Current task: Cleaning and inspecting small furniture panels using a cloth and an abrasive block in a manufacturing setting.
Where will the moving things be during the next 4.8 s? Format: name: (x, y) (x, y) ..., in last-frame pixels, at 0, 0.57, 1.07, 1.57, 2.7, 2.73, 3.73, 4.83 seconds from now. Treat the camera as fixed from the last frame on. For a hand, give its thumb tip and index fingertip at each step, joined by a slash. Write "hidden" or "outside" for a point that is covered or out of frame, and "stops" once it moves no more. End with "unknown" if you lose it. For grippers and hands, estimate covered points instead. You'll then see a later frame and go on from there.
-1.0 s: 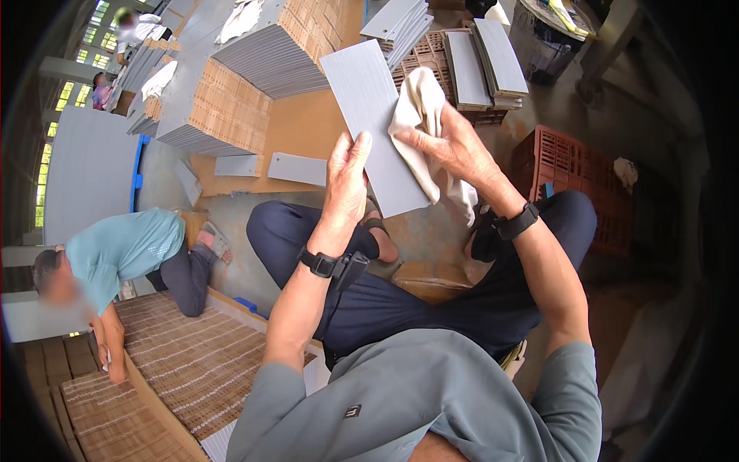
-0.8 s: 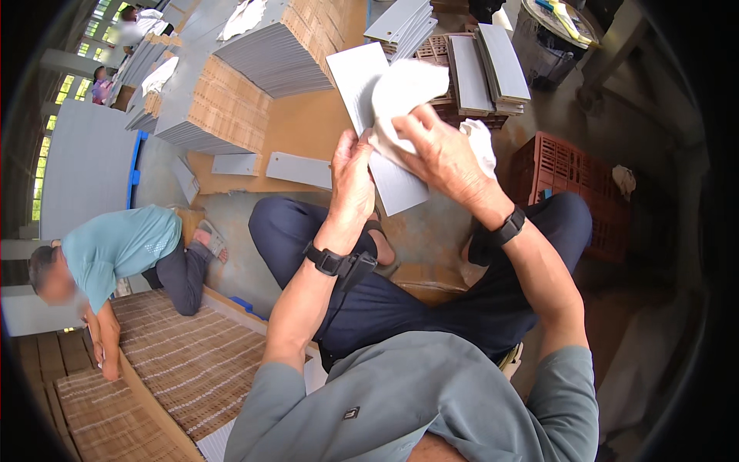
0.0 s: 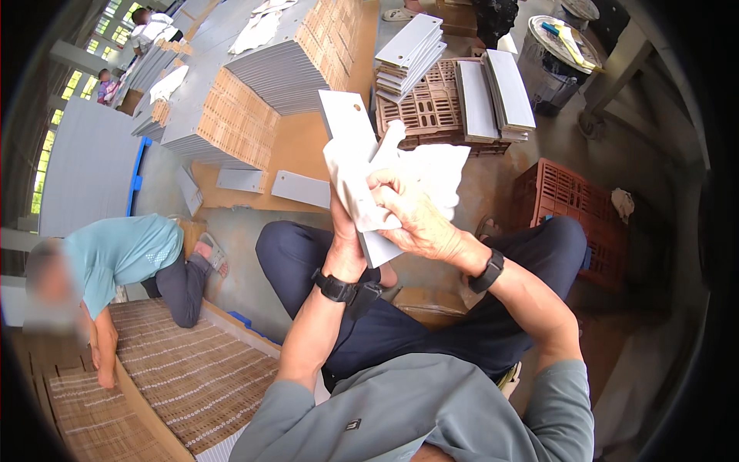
grey panel with two holes: (363, 179) (429, 210) (425, 214) (428, 212) (426, 213) (426, 213) (409, 198) (411, 198)
white cloth: (393, 176) (483, 154) (415, 175) (464, 130) (469, 162) (469, 162) (404, 179) (496, 139)
left hand: (334, 167)/(375, 159) (398, 199)/(446, 202) (391, 193)/(437, 200) (393, 191)/(443, 201) (404, 194)/(444, 202) (404, 194)/(444, 202) (379, 177)/(419, 181) (365, 180)/(431, 189)
right hand: (383, 220)/(376, 200) (483, 96)/(482, 91) (417, 184)/(412, 161) (464, 140)/(467, 116) (445, 155)/(456, 133) (445, 156)/(456, 132) (406, 196)/(403, 181) (495, 105)/(504, 95)

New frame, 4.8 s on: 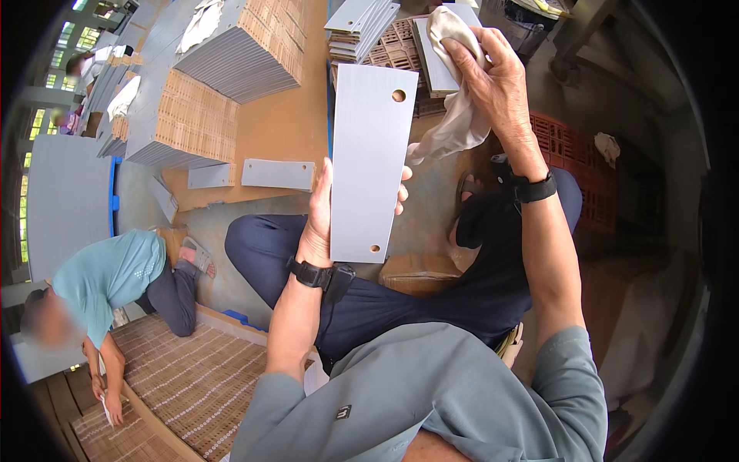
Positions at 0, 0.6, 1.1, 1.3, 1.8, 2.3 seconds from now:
grey panel with two holes: (369, 165) (348, 149) (333, 139) (316, 137) (289, 155) (288, 184)
white cloth: (455, 87) (464, 107) (429, 122) (369, 161) (437, 217) (432, 218)
left hand: (315, 154)/(391, 151) (302, 155)/(368, 137) (295, 129)/(347, 108) (282, 130)/(326, 107) (261, 149)/(291, 129) (278, 182)/(278, 194)
right hand: (447, 50)/(457, 39) (463, 70)/(451, 61) (404, 82)/(399, 61) (363, 209)/(359, 201) (415, 226)/(408, 222) (407, 227)/(404, 218)

